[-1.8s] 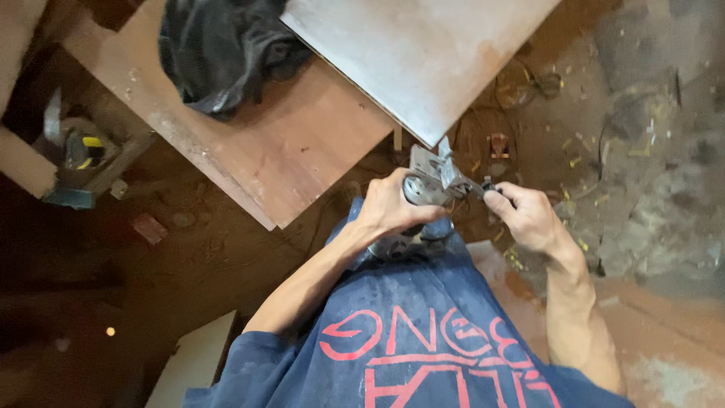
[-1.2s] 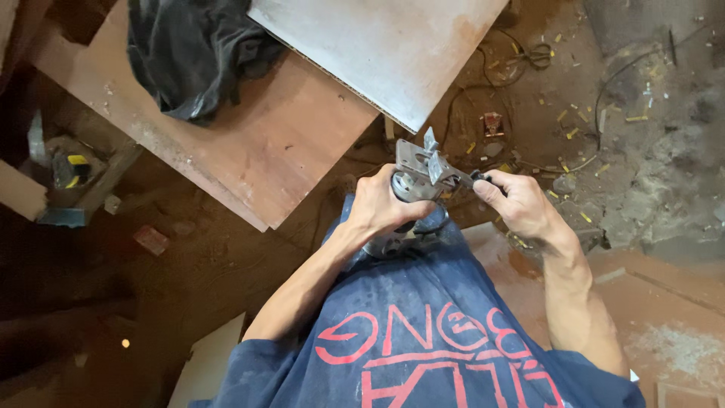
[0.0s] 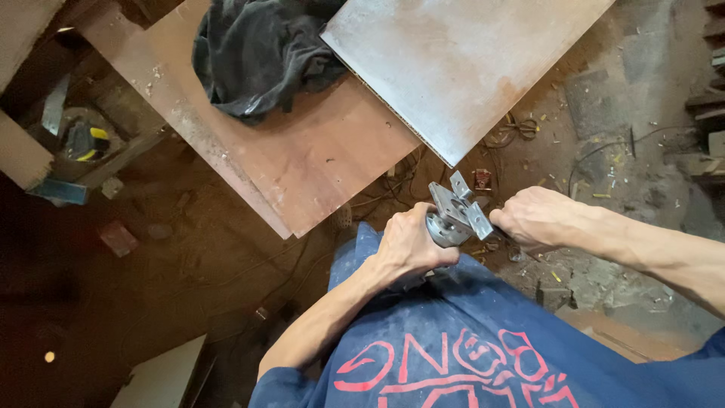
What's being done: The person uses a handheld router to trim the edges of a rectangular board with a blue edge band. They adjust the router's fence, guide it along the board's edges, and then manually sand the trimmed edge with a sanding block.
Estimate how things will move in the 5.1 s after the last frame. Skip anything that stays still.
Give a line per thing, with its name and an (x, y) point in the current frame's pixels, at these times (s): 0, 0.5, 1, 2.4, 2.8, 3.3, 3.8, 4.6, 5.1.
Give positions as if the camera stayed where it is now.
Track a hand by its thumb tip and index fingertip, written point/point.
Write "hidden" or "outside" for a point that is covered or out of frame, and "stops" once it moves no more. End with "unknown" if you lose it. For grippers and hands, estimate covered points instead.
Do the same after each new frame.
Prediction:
gray handheld router with metal fence: (439, 232) (442, 237) (441, 244) (412, 216) (454, 185) (557, 156) (585, 143) (512, 98) (507, 108)
left hand: (454, 250)/(432, 212) (454, 255)/(437, 214) (455, 256)/(442, 212) (439, 218)/(398, 186) (496, 190)/(452, 147) (625, 175)/(584, 117) (655, 166)/(612, 131) (604, 117)/(541, 63) (604, 115)/(544, 64)
right hand: (513, 226)/(514, 221) (512, 241)/(513, 237) (512, 241)/(517, 240) (481, 195)/(469, 184) (543, 170)/(531, 149) (665, 166)/(658, 132) (696, 160)/(699, 122) (650, 75)/(633, 44) (666, 68)/(657, 28)

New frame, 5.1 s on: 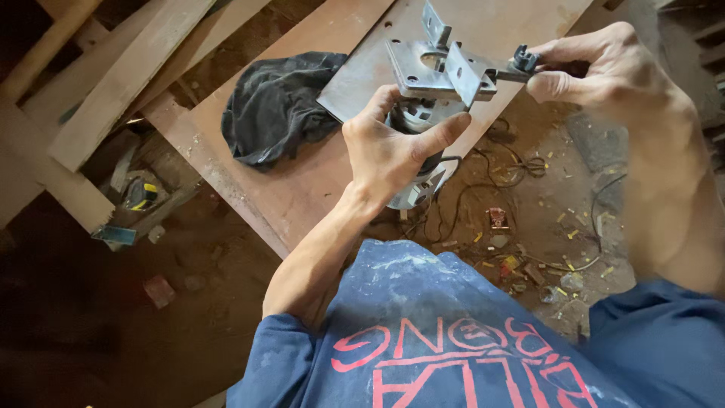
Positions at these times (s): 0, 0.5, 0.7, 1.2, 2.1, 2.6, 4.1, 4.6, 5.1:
gray handheld router with metal fence: (419, 127) (425, 131) (425, 133) (425, 137) (423, 147) (427, 151) (421, 250) (429, 261) (440, 250)
left hand: (461, 117)/(424, 91) (468, 123)/(432, 97) (467, 124)/(431, 98) (466, 130)/(432, 102) (464, 142)/(427, 111) (470, 150)/(435, 116) (435, 263)/(422, 222) (445, 279)/(432, 239) (445, 273)/(436, 228)
right hand: (535, 86)/(527, 61) (539, 98)/(537, 75) (542, 102)/(539, 77) (537, 116)/(539, 95) (537, 130)/(533, 91) (538, 141)/(536, 96) (466, 263)/(486, 264) (471, 259)/(483, 271) (480, 251)/(488, 265)

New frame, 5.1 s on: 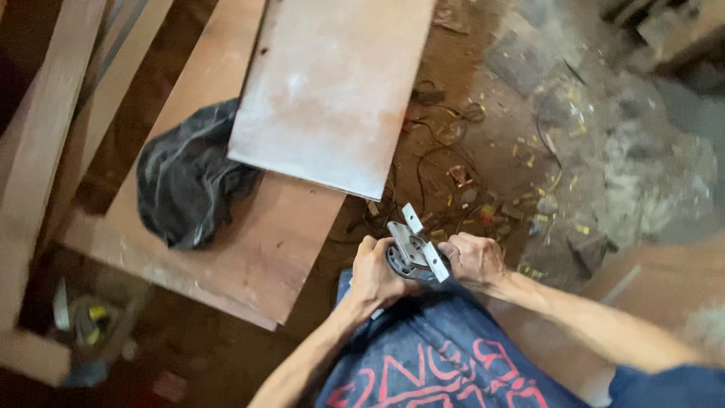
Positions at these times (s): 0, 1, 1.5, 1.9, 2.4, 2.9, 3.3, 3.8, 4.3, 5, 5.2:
gray handheld router with metal fence: (406, 261) (437, 226) (419, 221) (409, 225) (402, 230) (383, 222) (328, 197) (304, 209) (306, 212) (301, 208) (302, 205)
left hand: (417, 284)/(393, 241) (451, 240)/(426, 215) (436, 236)/(409, 211) (428, 229)/(410, 211) (420, 230)/(405, 213) (400, 219)/(374, 197) (348, 192)/(309, 171) (323, 202)/(286, 186) (325, 202)/(289, 182) (318, 200)/(274, 177) (320, 197)/(277, 174)
right hand: (443, 245)/(457, 254) (475, 113)/(449, 122) (442, 125)/(422, 124) (505, 97)/(455, 98) (499, 137)/(468, 145) (437, 169)/(438, 166) (389, 122)/(388, 110) (362, 120)/(362, 100) (363, 124)/(364, 106) (358, 122)/(360, 109) (354, 123)/(358, 109)

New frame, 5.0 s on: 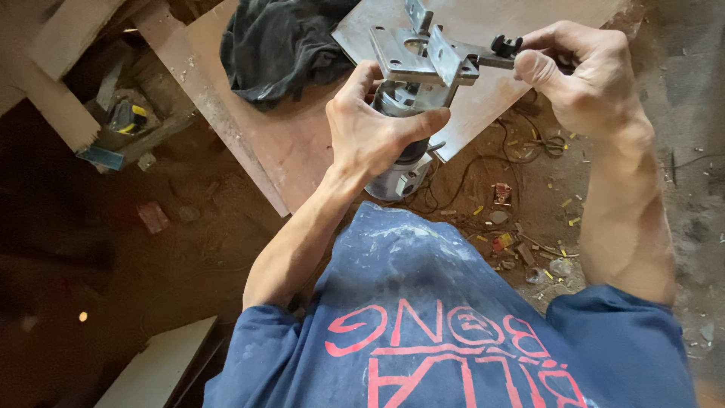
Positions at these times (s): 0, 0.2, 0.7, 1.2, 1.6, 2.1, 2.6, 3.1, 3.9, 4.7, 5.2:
gray handheld router with metal fence: (406, 117) (408, 115) (424, 185) (470, 226) (512, 222) (615, 204) (589, 162) (574, 131) (532, 95) (538, 79) (491, 71)
rectangular board with blue edge band: (493, 17) (493, 17) (493, 17) (493, 17) (493, 17) (493, 17) (493, 17) (493, 17) (481, 16) outside outside
left hand: (440, 115)/(405, 69) (441, 114)/(407, 69) (439, 204)/(431, 163) (484, 243)/(481, 205) (524, 242)/(547, 212) (584, 219)/(652, 224) (668, 155)/(651, 129) (606, 85)/(603, 58) outside outside outside
right hand: (520, 63)/(522, 55) (519, 61)/(521, 53) (487, 195)/(499, 197) (511, 234)/(507, 242) (585, 203)/(543, 223) (625, 216)/(578, 202) (539, 179)/(555, 161) (535, 141)/(551, 125) (525, 88)/(513, 92) (536, 69)/(522, 70) (496, 63)/(478, 63)

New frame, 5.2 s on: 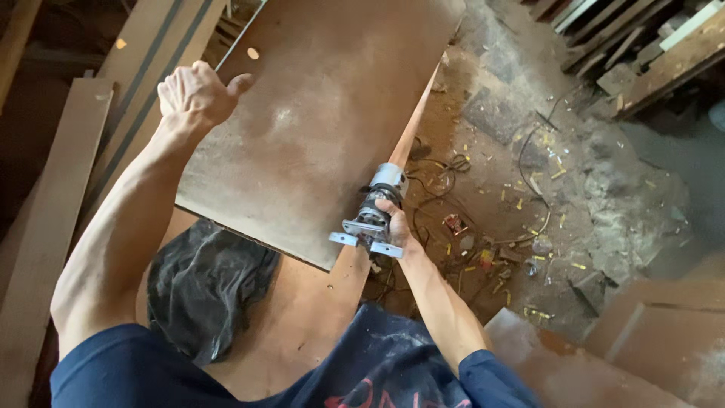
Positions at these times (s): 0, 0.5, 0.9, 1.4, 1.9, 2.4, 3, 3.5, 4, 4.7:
gray handheld router with metal fence: (379, 207) (400, 220) (435, 230) (446, 261) (390, 220) (324, 161) (302, 146) (298, 138) (311, 132) (449, 211)
rectangular board with blue edge band: (328, 108) (332, 97) (361, 123) (333, 170) (237, 208) (199, 233) (208, 268) (206, 269) (203, 260) (270, 199)
left hand: (250, 83)/(207, 102) (255, 82)/(217, 78) (301, 101)/(274, 103) (310, 150)/(282, 129) (241, 243)/(233, 184) (260, 231)/(247, 189) (261, 237)/(254, 195) (259, 242)/(253, 198) (258, 245)/(253, 199) (238, 234)/(232, 189)
right hand: (379, 202)/(366, 206) (395, 219)/(382, 218) (422, 245)/(420, 231) (421, 287)/(426, 262) (330, 242)/(362, 207) (266, 162)/(343, 137) (239, 151)/(325, 143) (244, 139)/(328, 130) (261, 121)/(355, 112) (408, 195)/(474, 182)

